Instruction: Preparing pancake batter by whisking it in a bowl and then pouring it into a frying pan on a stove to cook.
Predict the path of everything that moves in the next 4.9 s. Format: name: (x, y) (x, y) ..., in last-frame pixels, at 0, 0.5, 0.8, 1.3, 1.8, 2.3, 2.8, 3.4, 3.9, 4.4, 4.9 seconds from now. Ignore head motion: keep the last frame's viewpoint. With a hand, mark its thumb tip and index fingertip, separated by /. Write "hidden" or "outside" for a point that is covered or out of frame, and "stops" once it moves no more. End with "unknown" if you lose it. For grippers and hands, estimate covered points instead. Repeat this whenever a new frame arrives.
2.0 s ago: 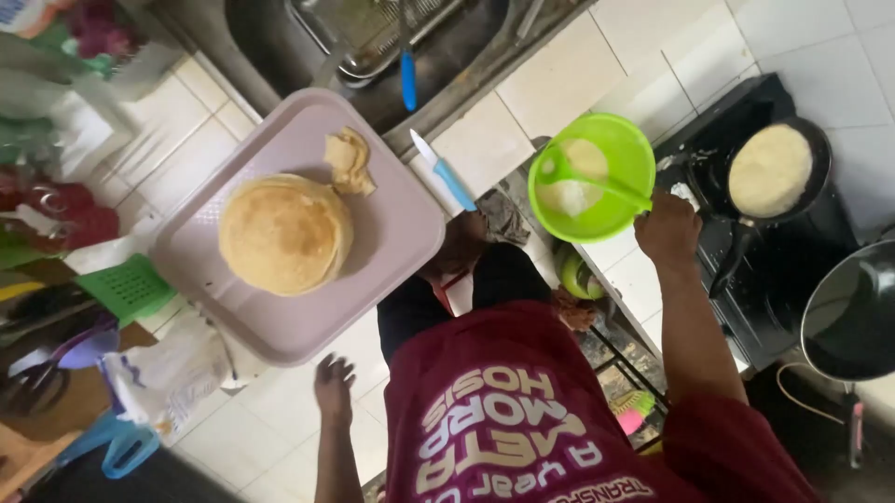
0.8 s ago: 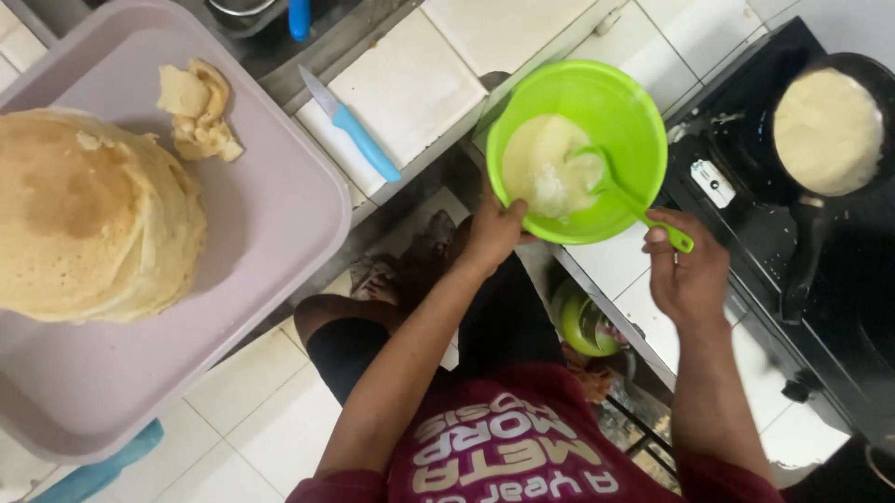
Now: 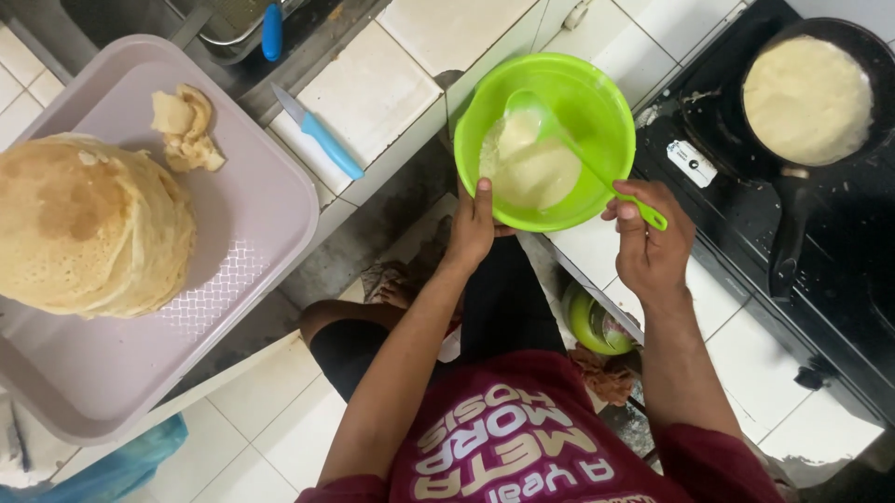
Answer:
green plastic ladle: (585, 159) (564, 155) (549, 176) (594, 185) (626, 163) (558, 156) (597, 201) (585, 177) (564, 183) (562, 187) (569, 161)
right hand: (633, 202)/(619, 185) (584, 193)/(579, 176) (595, 201)/(585, 186) (659, 209)/(651, 190) (672, 222)/(665, 198) (587, 200)/(581, 178) (662, 208)/(648, 195) (610, 227)/(596, 211) (575, 233)/(563, 214) (622, 206)/(610, 190) (586, 203)/(578, 186)

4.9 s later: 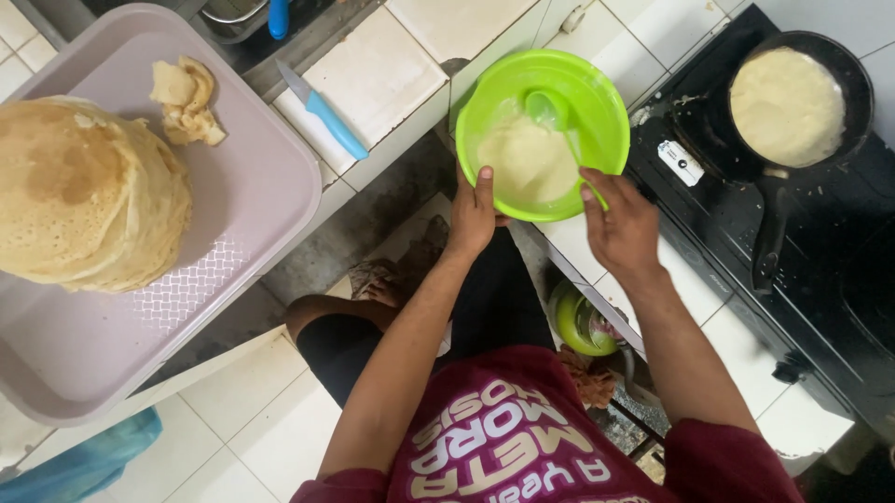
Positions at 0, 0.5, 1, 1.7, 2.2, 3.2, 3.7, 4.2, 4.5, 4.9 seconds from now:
green plastic mixing bowl: (543, 134) (543, 135) (542, 135) (537, 131) (532, 136) (533, 137) (541, 138) (545, 153) stops
green plastic ladle: (571, 148) (561, 184) (563, 139) (488, 170) (480, 183) (462, 158) (468, 163) (476, 184) stops
metal wire whisk: hidden hidden hidden hidden hidden hidden (587, 161) (585, 204) (585, 197) (585, 204)
left hand: (487, 165)/(460, 151) (486, 164)/(460, 149) (486, 165)/(460, 150) (505, 187)/(457, 143) (491, 185)/(491, 156) (470, 151)/(447, 125) (469, 153)/(467, 131) (479, 173)/(475, 146) stops
right hand: (585, 190)/(578, 173) (605, 205)/(592, 189) (592, 176)/(580, 158) (487, 199)/(480, 177) (493, 87)/(488, 76) unknown

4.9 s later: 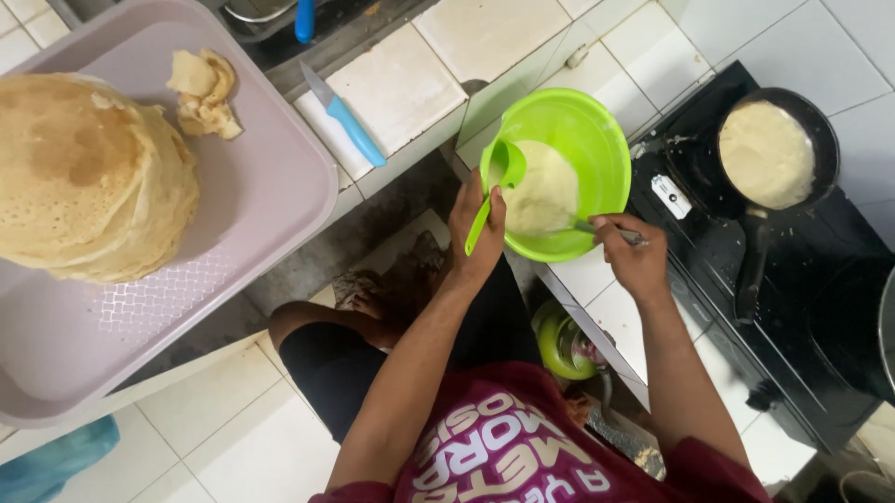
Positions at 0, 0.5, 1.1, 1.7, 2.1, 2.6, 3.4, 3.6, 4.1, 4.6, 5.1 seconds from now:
metal wire whisk: (589, 228) (594, 215) (600, 191) (596, 203) (575, 164) (577, 160) (588, 216) (595, 215) (599, 217) stops
right hand: (603, 218)/(597, 216) (608, 206)/(601, 204) (607, 183)/(599, 183) (615, 185)/(607, 190) (586, 167)/(586, 165) (580, 165)/(578, 159) (593, 214)/(589, 210) (598, 220)/(594, 216) (603, 217)/(597, 213) stops

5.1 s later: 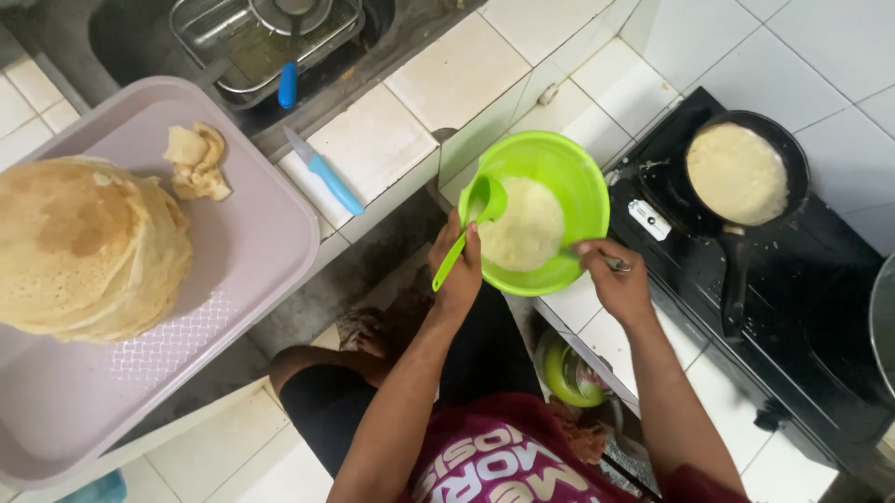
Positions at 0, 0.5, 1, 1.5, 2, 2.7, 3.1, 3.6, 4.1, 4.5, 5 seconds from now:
metal wire whisk: (576, 251) (570, 260) (569, 254) (570, 249) (571, 251) (570, 249) (584, 231) (568, 210) (544, 200) (564, 215) (572, 223)
right hand: (583, 243)/(576, 241) (581, 250)/(573, 246) (577, 254)/(570, 251) (576, 253)/(570, 250) (572, 256)/(566, 253) (571, 252)/(565, 246) (583, 235)/(577, 229) (567, 216)/(566, 209) (546, 210)/(540, 203) (564, 215)/(562, 213) (571, 238)/(568, 230)

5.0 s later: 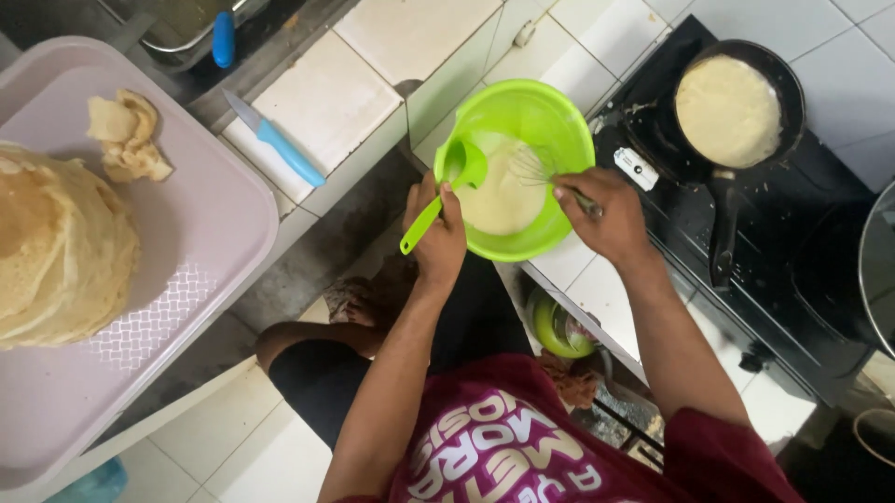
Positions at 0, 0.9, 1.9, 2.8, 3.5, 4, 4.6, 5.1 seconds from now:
green plastic ladle: (442, 197) (451, 154) stops
metal wire whisk: (554, 183) (553, 214) (549, 213) (547, 210) (551, 199) (557, 204) (551, 218) (558, 212)
left hand: (443, 188)/(441, 173) (460, 151)/(453, 125) (456, 152)/(461, 141) stops
right hand: (553, 200)/(550, 190) (561, 226)/(561, 214) (551, 219)/(547, 213) (551, 229)/(542, 223) (558, 211)/(549, 203) (563, 223)/(550, 214) stops

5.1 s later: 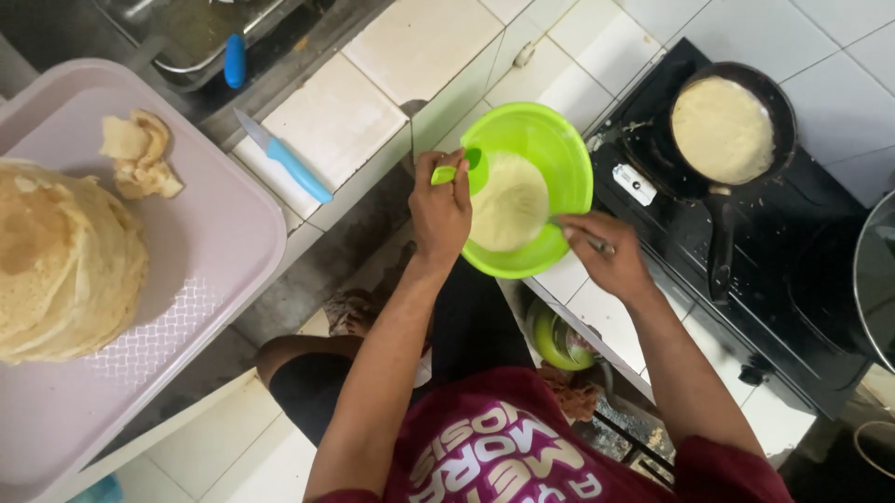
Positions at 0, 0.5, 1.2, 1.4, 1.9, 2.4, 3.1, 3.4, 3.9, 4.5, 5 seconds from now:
metal wire whisk: (561, 224) (555, 236) (558, 228) (561, 217) (558, 228) (555, 237) (536, 190) (525, 247) (564, 237) (565, 233) (550, 244)
right hand: (561, 238)/(551, 230) (560, 228)/(550, 221) (562, 227)/(553, 217) (566, 229)/(555, 222) (565, 226)/(557, 216) (569, 231)/(560, 219) (541, 212)/(536, 195) (540, 255)/(527, 243) (571, 240)/(557, 225) (567, 237)/(555, 226) (565, 244)/(553, 232)

